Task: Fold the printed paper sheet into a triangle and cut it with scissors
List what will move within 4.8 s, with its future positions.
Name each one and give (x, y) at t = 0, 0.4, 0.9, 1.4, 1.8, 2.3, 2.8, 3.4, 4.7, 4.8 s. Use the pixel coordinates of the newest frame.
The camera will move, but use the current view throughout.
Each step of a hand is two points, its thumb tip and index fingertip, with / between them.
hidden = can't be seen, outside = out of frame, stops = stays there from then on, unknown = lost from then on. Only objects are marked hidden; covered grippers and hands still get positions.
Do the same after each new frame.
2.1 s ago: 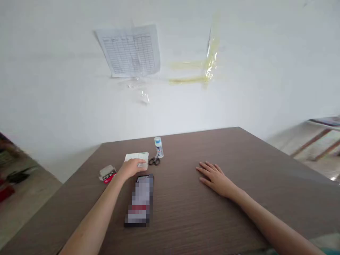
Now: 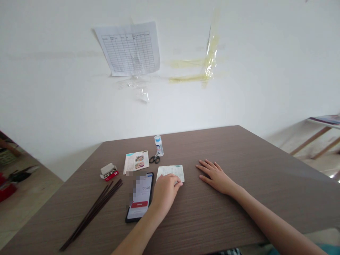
white printed paper sheet with green label: (171, 174) (176, 175) (177, 176) (179, 178) (180, 182) stops
left hand: (178, 183)/(181, 186) (184, 187)/(187, 192) (174, 185)/(176, 176) (175, 189)/(178, 178) (179, 193)/(179, 181) (178, 189)/(181, 176) (178, 189)/(173, 174) (178, 190)/(180, 175) (171, 185)/(175, 175) (170, 184)/(175, 175)
right hand: (199, 176)/(194, 167) (199, 176)/(194, 167) (192, 175)/(185, 164) (184, 185)/(177, 172) (188, 188)/(179, 174) (186, 188)/(175, 177) (186, 191)/(181, 171) (186, 188)/(179, 176) (190, 188)/(187, 177) (192, 188)/(188, 181)

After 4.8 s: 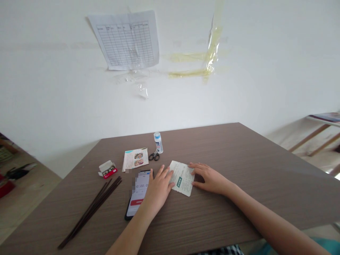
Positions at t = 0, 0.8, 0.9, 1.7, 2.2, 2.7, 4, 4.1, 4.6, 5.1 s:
left hand: (170, 182)/(175, 172) (179, 199)/(180, 177) (179, 199)/(180, 177) (177, 183)/(178, 180) (171, 179)/(174, 173) (168, 179)/(174, 166) (171, 182)/(176, 177) (171, 182)/(176, 177) (170, 180)/(175, 177) (168, 179)/(174, 176)
right hand: (192, 185)/(188, 178) (191, 186)/(186, 180) (190, 186)/(186, 180) (190, 179)/(190, 183) (191, 174)/(189, 178) (193, 177)/(185, 170) (191, 174)/(186, 173) stops

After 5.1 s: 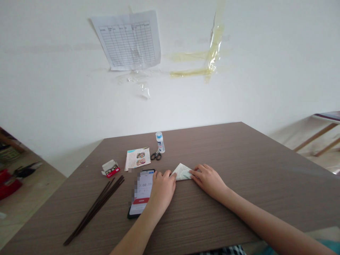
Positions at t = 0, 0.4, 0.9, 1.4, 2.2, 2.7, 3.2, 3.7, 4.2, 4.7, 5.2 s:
left hand: (170, 179)/(176, 175) (170, 179)/(176, 174) (171, 179)/(176, 174) (171, 179)/(176, 174) (174, 173)/(175, 179) (175, 176)/(181, 171) (175, 176)/(183, 173) (179, 178)/(183, 175) (180, 181)/(183, 173) (170, 183)/(176, 172) (165, 185)/(175, 172)
right hand: (192, 175)/(188, 173) (193, 174)/(188, 173) (193, 175)/(188, 173) (192, 174)/(188, 173) (192, 173)/(189, 174) (192, 175)/(189, 175) (193, 175)/(190, 175) (185, 177)/(188, 171) (184, 179)/(181, 169) (189, 179)/(185, 170) (196, 179)/(189, 172)

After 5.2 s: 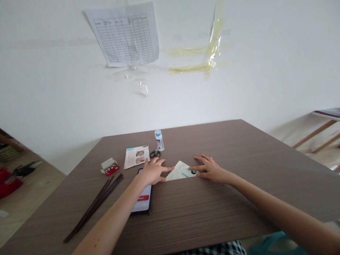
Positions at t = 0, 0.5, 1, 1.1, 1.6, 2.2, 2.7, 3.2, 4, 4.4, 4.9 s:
left hand: (164, 182)/(174, 169) (161, 182)/(173, 169) (173, 177)/(180, 174) (176, 177)/(181, 175) (181, 178)/(182, 175) (177, 180)/(181, 175) (165, 182)/(176, 173) (163, 182)/(176, 173) (180, 178)/(178, 172) (172, 178)/(177, 171) (161, 179)/(172, 174)
right hand: (195, 176)/(188, 169) (199, 175)/(191, 172) (187, 173)/(183, 168) (186, 175)/(180, 168) (184, 180)/(180, 168) (191, 178)/(182, 168) (201, 177)/(189, 167) (202, 175)/(189, 167) (184, 178)/(186, 167) (190, 178)/(184, 167) (198, 177)/(190, 170)

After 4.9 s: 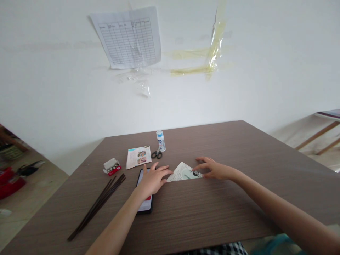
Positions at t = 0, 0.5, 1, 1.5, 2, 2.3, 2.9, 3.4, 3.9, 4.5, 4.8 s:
white printed paper sheet with green label: (183, 172) (183, 172) (182, 165) (182, 165) (182, 165) (182, 165) (183, 164) (184, 164) (182, 164) stops
left hand: (163, 180)/(173, 174) (163, 179)/(173, 173) (170, 172)/(174, 169) (169, 172)/(174, 168) (167, 172)/(173, 169) (167, 173)/(173, 169) (167, 173)/(172, 169) (167, 173)/(171, 170) (167, 173)/(174, 165) (168, 174)/(173, 171) (169, 167)/(173, 171)
right hand: (199, 178)/(191, 171) (197, 174)/(191, 170) (192, 166)/(188, 162) (191, 166)/(188, 161) (191, 167)/(187, 161) (192, 167)/(187, 161) (194, 166)/(191, 164) (195, 163)/(193, 164) (194, 164)/(192, 167) (190, 159)/(192, 168) (191, 161)/(192, 169)

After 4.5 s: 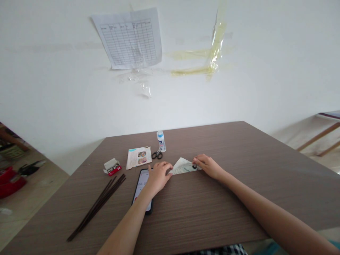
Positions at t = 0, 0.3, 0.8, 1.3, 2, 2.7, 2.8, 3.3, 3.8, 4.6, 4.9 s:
white printed paper sheet with green label: (183, 166) (183, 167) (185, 172) (186, 175) (185, 174) (186, 174) (186, 174) (186, 175) (186, 176) (184, 169) (185, 169)
left hand: (168, 174)/(174, 172) (170, 168)/(174, 172) (172, 176)/(174, 176) (172, 177)/(174, 175) (176, 177)/(176, 167) (170, 175)/(177, 168) (169, 174)/(177, 167) (179, 182)/(185, 175) (182, 191)/(185, 175) (178, 176)/(182, 177) (177, 174)/(180, 175)
right hand: (191, 159)/(193, 169) (192, 161)/(192, 169) (191, 170)/(191, 170) (191, 173)/(189, 170) (191, 174)/(181, 169) (192, 170)/(190, 172) (193, 170)/(190, 172) (192, 175)/(183, 173) (194, 192)/(185, 176) (189, 177)/(190, 178) (191, 168)/(188, 166)

